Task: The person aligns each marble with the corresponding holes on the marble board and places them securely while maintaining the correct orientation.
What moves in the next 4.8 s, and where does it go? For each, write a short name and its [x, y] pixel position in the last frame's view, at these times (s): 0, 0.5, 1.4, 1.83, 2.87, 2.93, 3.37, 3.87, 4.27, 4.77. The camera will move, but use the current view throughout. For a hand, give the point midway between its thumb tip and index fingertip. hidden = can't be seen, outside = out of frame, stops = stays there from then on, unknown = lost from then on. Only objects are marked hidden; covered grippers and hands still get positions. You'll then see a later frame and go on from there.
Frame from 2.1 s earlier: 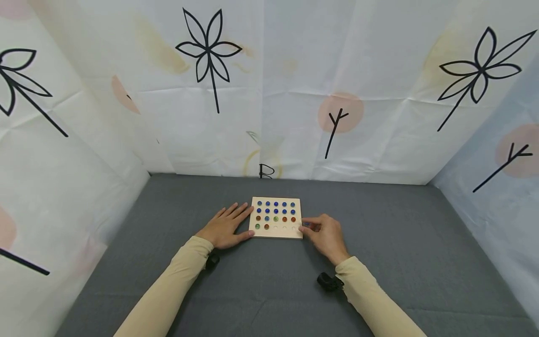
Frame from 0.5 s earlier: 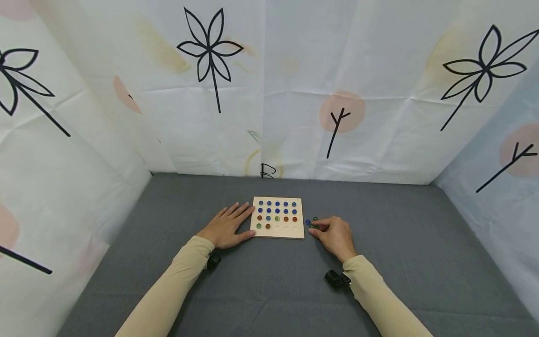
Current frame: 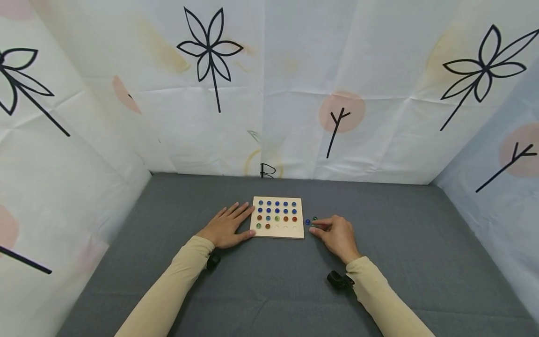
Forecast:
light green glass marble: [312, 225] [304, 225] [285, 225] [281, 226] [277, 226] stops
right hand: [311, 228] [302, 228] [283, 227] [279, 227] [275, 227] [275, 227] [275, 227] [275, 227] [279, 228] [290, 226]

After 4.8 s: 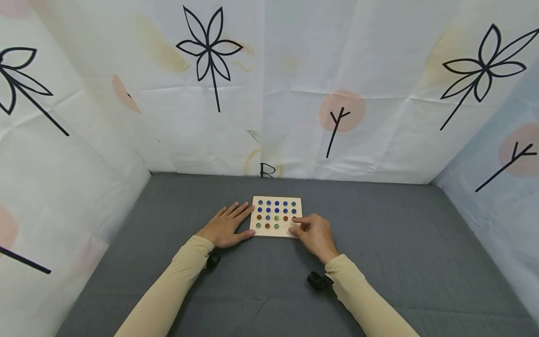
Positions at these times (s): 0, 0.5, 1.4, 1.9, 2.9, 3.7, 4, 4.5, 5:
green glass marble: [315, 218] [315, 218] [315, 218] [315, 218] [315, 218] [306, 222] [299, 225] [291, 227] [287, 227]
right hand: [290, 226] [302, 224] [313, 220] [314, 219] [314, 220] [304, 225] [297, 227] [289, 229] [286, 229]

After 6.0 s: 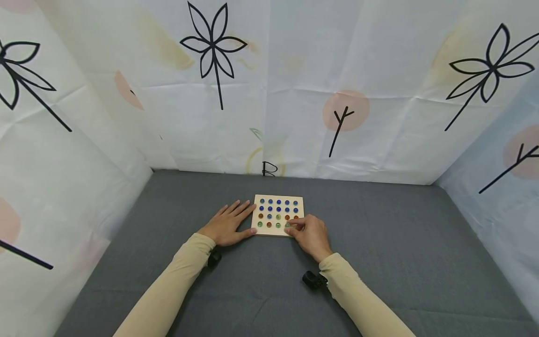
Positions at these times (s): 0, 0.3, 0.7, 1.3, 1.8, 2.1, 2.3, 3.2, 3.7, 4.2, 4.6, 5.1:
blue glass marble: [309, 221] [309, 221] [309, 221] [309, 221] [309, 221] [309, 220] [309, 221] [311, 219] [310, 219] [305, 222] [299, 225] [297, 226]
right hand: [286, 227] [286, 227] [287, 227] [299, 226] [308, 222] [309, 221] [308, 221] [309, 221] [308, 221] [303, 226] [299, 228] [296, 228]

